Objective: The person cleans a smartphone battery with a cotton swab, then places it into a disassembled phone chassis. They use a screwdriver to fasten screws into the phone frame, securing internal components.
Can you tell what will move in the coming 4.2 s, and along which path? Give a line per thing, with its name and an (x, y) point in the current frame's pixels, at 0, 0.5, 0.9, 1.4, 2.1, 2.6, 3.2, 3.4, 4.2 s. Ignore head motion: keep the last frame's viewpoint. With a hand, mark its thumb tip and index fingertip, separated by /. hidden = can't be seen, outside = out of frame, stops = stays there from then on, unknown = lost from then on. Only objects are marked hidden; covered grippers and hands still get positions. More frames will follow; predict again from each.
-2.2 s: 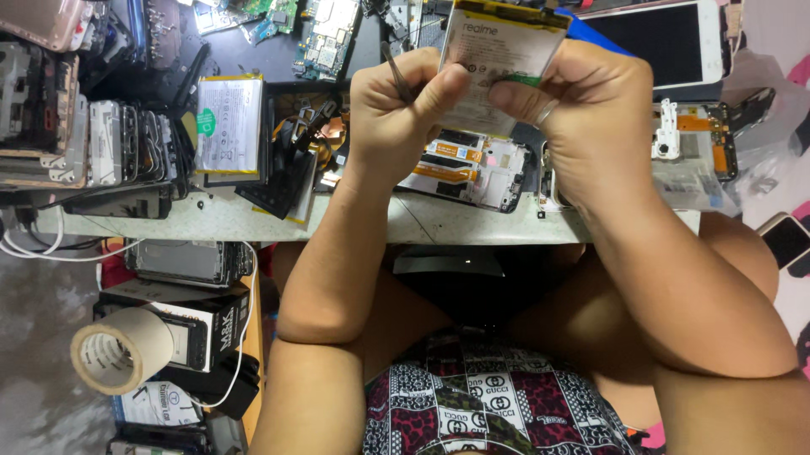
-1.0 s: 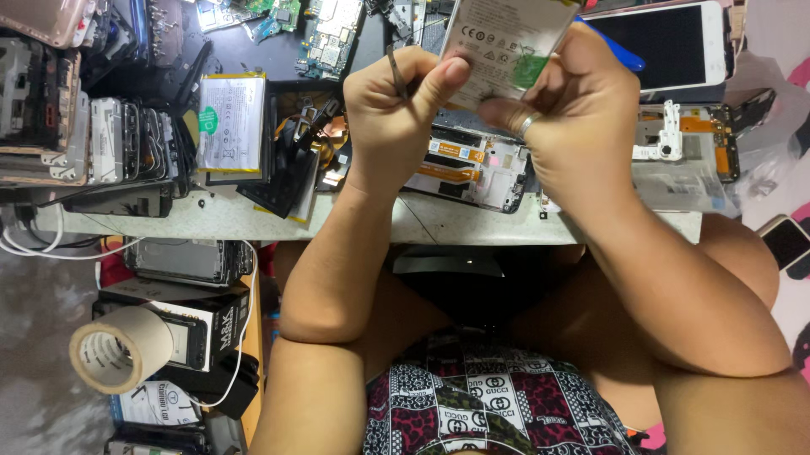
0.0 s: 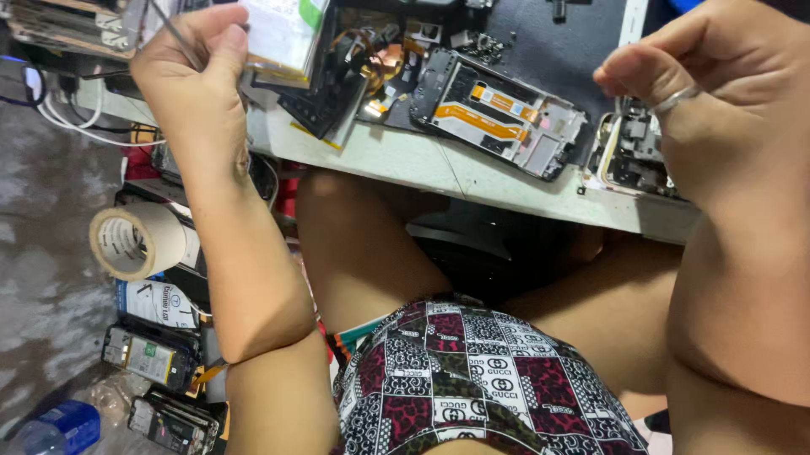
black open phone chassis with orange ribbon: (499, 114) (489, 110) (493, 107) (516, 72) (528, 78) (575, 65) (584, 74) (668, 33) (609, 48)
short orange flex cable with white label: (502, 102) (502, 102) (502, 102) (512, 84) (528, 52) (571, 50) (538, 34) (526, 28) (512, 57)
thin metal pry tool: (181, 40) (219, 48) (306, 78) (430, 121) (445, 155) (545, 100) hidden hidden hidden
left hand: (239, 23)/(238, 10) (260, 41)/(261, 25) (334, 85)/(335, 62) (420, 100)/(436, 76) (464, 87)/(487, 72) (593, 98)/(555, 72) (575, 63)/(555, 74) (475, 45)/(458, 73) (472, 87)/(455, 97)
right hand: (620, 61)/(621, 65) (514, 190)/(536, 108) (527, 172)/(534, 98) (552, 109)/(571, 48) (637, 42)/(616, 38) (641, 45)/outside (640, 67)/(648, 17) (782, 16)/outside (717, 37)/(780, 16)

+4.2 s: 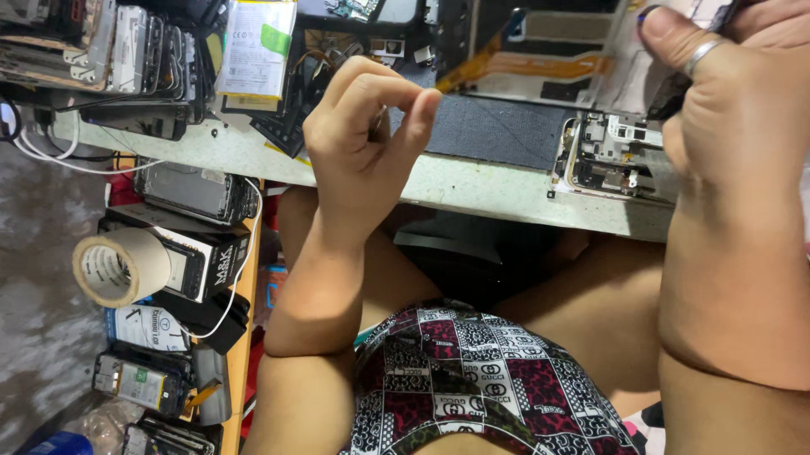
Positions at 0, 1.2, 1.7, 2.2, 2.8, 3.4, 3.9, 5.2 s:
black open phone chassis with orange ribbon: (570, 51) (688, 29) (634, 33) (550, 55) (555, 48) (525, 135) (480, 130) (463, 117)
short orange flex cable with white label: (473, 63) (507, 56) hidden hidden (417, 7) (417, 7) hidden hidden
thin metal pry tool: hidden hidden hidden (383, 42) (379, 62) (347, 88) (370, 100) (285, 132)
left hand: (436, 93)/(421, 104) (458, 118)/(459, 118) (327, 43)/(332, 37) (435, 39)/(443, 18) (416, 62)/(420, 92) (390, 93)/(402, 112) (395, 104)/(403, 112) (322, 114)/(339, 134)
right hand: (666, 34)/(720, 12) (728, 6)/(715, 6) outside outside/(675, 8) (625, 33)/outside (710, 45)/outside (506, 178)/(524, 103) (466, 175)/(460, 116)

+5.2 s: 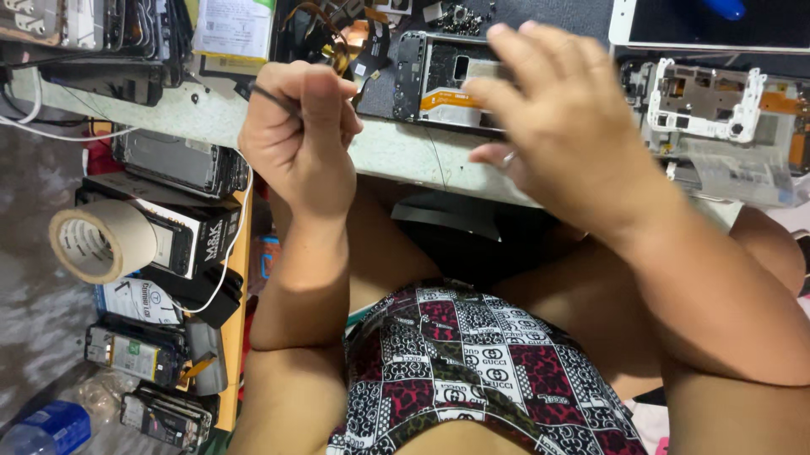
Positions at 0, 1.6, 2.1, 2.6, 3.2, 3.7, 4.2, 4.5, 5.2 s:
black open phone chassis with orange ribbon: (481, 86) (482, 105) (487, 102) (487, 102) (476, 118) (479, 121) (478, 120) (481, 119) (489, 122)
red-capped precision screwdriver: hidden hidden hidden outside (370, 6) (435, 13) (420, 13) (452, 13) (452, 11)
right hand: (480, 152)/(479, 84) (481, 134)/(472, 98) (480, 132)/(477, 96) (470, 148)/(469, 96) (462, 165)/(462, 85) (469, 172)/(464, 73) (469, 172)/(468, 69) (470, 174)/(469, 68) (478, 174)/(478, 67)

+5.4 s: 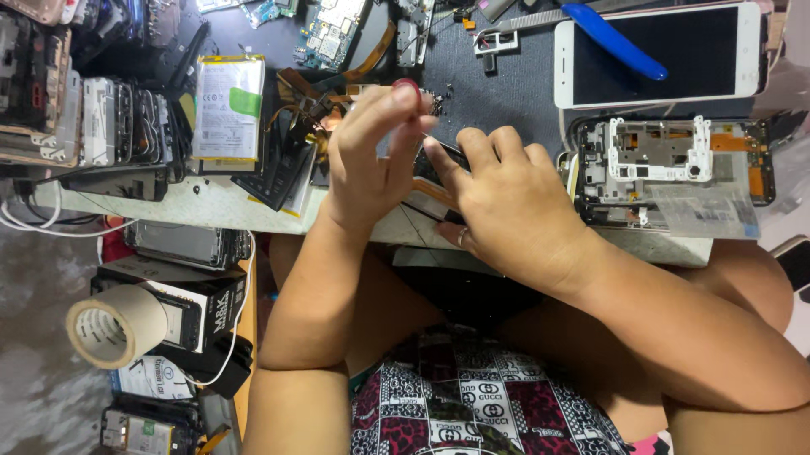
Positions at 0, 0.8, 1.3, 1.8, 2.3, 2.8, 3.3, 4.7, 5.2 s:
red-capped precision screwdriver: (410, 106) (398, 105) (395, 99) (388, 108) (396, 118) (396, 116) (391, 109) (374, 106) (395, 102)
left hand: (431, 119)/(396, 98) (417, 113)/(378, 84) (418, 116)/(378, 81) (419, 120)/(370, 94) (416, 120)/(373, 93) (415, 122)/(375, 95) (412, 118)/(368, 90) (401, 116)/(350, 94) (400, 115)/(381, 87)
right hand: (445, 232)/(433, 143) (448, 233)/(432, 144) (446, 234)/(430, 146) (446, 235)/(429, 147) (440, 149)/(434, 121) (441, 144)/(426, 128) (431, 143)/(424, 125) (423, 141)/(424, 120) (418, 140)/(422, 132)

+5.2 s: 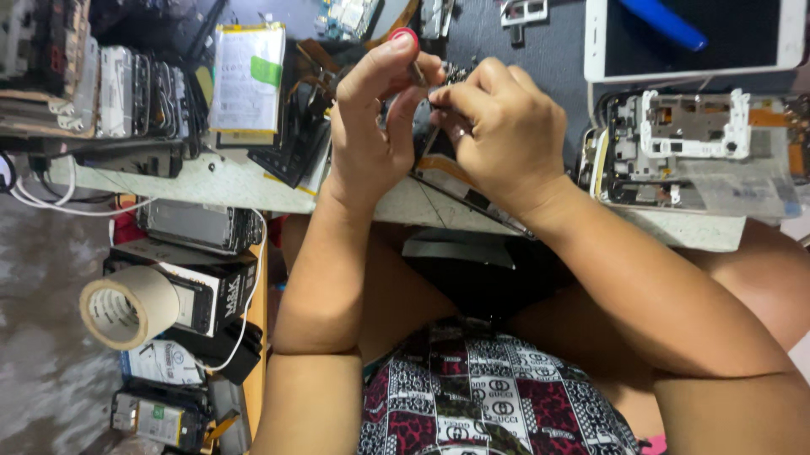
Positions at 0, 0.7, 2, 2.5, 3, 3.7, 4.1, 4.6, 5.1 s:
red-capped precision screwdriver: (414, 66) (404, 63) (410, 71) (404, 69) (406, 73) (402, 75) (380, 72) stops
left hand: (417, 83)/(400, 47) (415, 86)/(382, 47) (427, 83)/(398, 34) (426, 83)/(388, 31) (427, 81)/(390, 31) (426, 84)/(389, 38) (414, 77)/(349, 30) (415, 78)/(355, 30) (409, 81)/(355, 35)

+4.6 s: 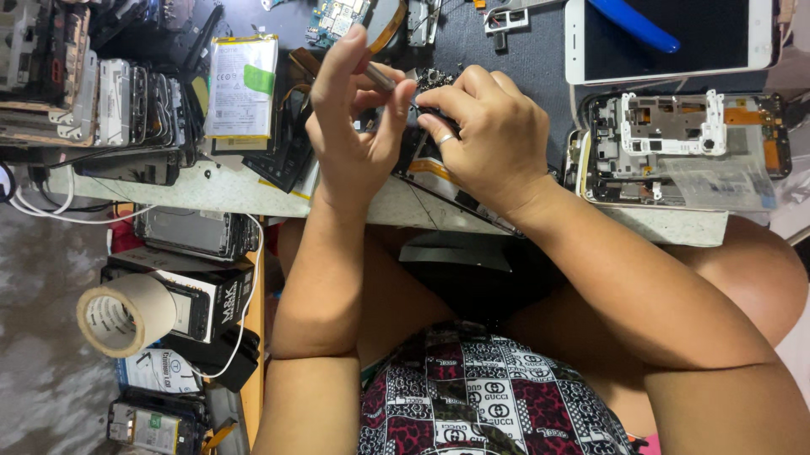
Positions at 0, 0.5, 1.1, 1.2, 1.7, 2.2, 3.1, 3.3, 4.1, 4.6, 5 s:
black open phone chassis with orange ribbon: (456, 171) (461, 170) (462, 171) (462, 171) (466, 162) (468, 165) (472, 176) stops
red-capped precision screwdriver: (376, 76) (378, 81) (376, 82) (375, 85) (385, 103) (382, 99) (392, 91) (391, 91) (393, 98) (402, 101) (409, 104)
left hand: (408, 82)/(348, 36) (403, 85)/(348, 42) (404, 84)/(350, 41) (403, 86)/(346, 47) (413, 100)/(362, 69) (410, 96)/(356, 61) (420, 99)/(364, 59) (419, 97)/(362, 55) (418, 100)/(371, 62) (416, 105)/(388, 67) (426, 102)/(401, 70)
right hand: (422, 122)/(425, 106) (421, 105)/(430, 104) (429, 88)/(434, 77) (444, 95)/(456, 90) (434, 178)/(440, 124) (440, 190)/(452, 117) (437, 190)/(451, 105) stops

